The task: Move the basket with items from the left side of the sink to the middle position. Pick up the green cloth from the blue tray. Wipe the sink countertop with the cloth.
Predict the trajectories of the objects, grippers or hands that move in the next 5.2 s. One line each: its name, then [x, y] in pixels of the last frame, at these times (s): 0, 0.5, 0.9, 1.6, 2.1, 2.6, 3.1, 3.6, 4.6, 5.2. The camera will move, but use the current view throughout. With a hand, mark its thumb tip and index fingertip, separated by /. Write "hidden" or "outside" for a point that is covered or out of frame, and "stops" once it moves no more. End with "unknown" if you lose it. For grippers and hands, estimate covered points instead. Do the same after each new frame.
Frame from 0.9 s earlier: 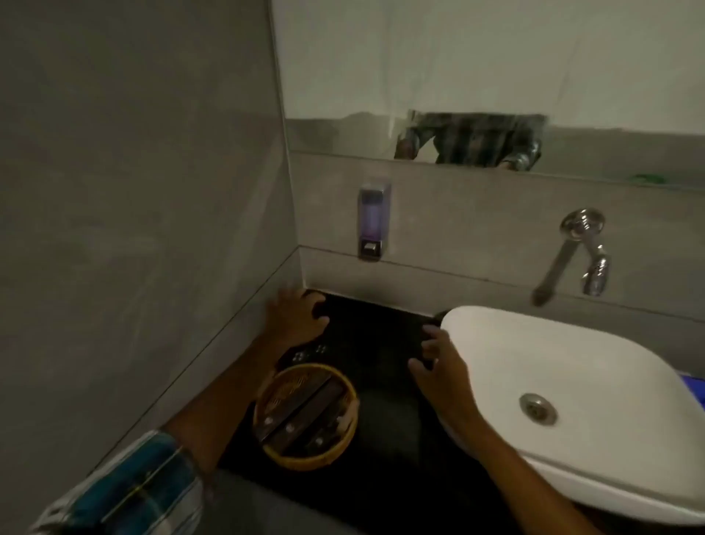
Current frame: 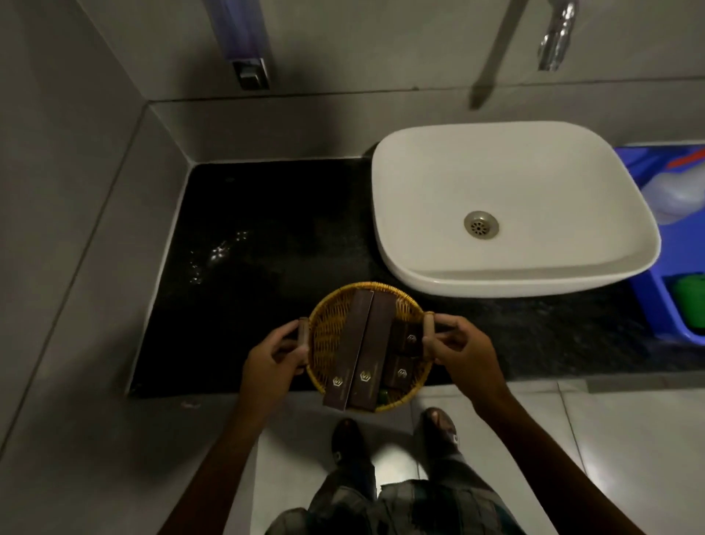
folded green cloth: [691, 300] [691, 300] [695, 308] outside [284, 299] [220, 337] [240, 228] [231, 261] [216, 270] [321, 214]
left hand: [312, 355]/[309, 326] [489, 287]/[493, 265] outside outside/[700, 231] [248, 282]/[236, 262] [235, 329]/[202, 310] [255, 220]/[226, 215] [245, 251]/[221, 238] [231, 261]/[212, 247] [337, 228]/[327, 210]
right hand: [435, 345]/[437, 325] [604, 319]/[610, 320] outside outside [288, 291]/[291, 273] [321, 236]/[335, 218] [330, 231]/[347, 215] [330, 230]/[348, 215] [343, 233]/[349, 214] [350, 248]/[351, 216]

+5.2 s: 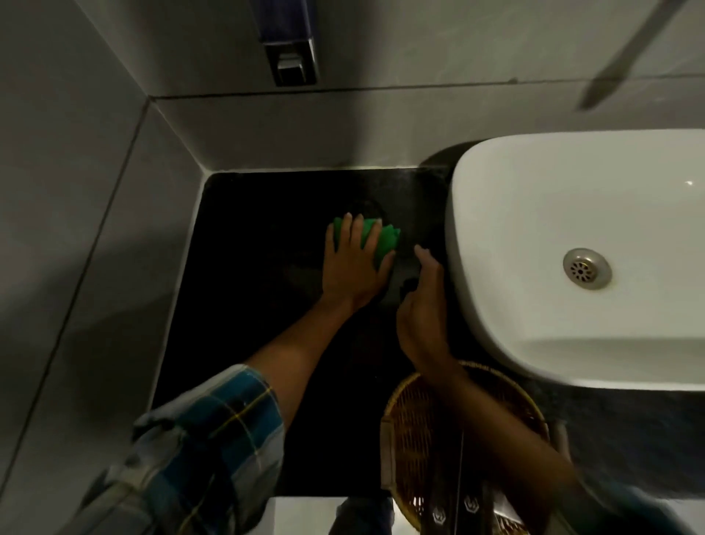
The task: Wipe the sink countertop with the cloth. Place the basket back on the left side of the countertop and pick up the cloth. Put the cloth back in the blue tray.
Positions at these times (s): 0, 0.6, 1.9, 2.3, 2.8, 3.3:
round wicker basket with brown boxes: [467, 452] [466, 454] [305, 368] [305, 368] [305, 368] hidden
folded green cloth: [367, 243] [366, 295] [362, 275] [469, 185] outside outside
left hand: [387, 262]/[372, 234] [391, 433]/[389, 406] [355, 274]/[336, 265] [441, 185]/[420, 167] outside outside
right hand: [414, 301]/[415, 256] [543, 453]/[552, 425] [370, 285]/[384, 283] [487, 177]/[513, 172] outside outside

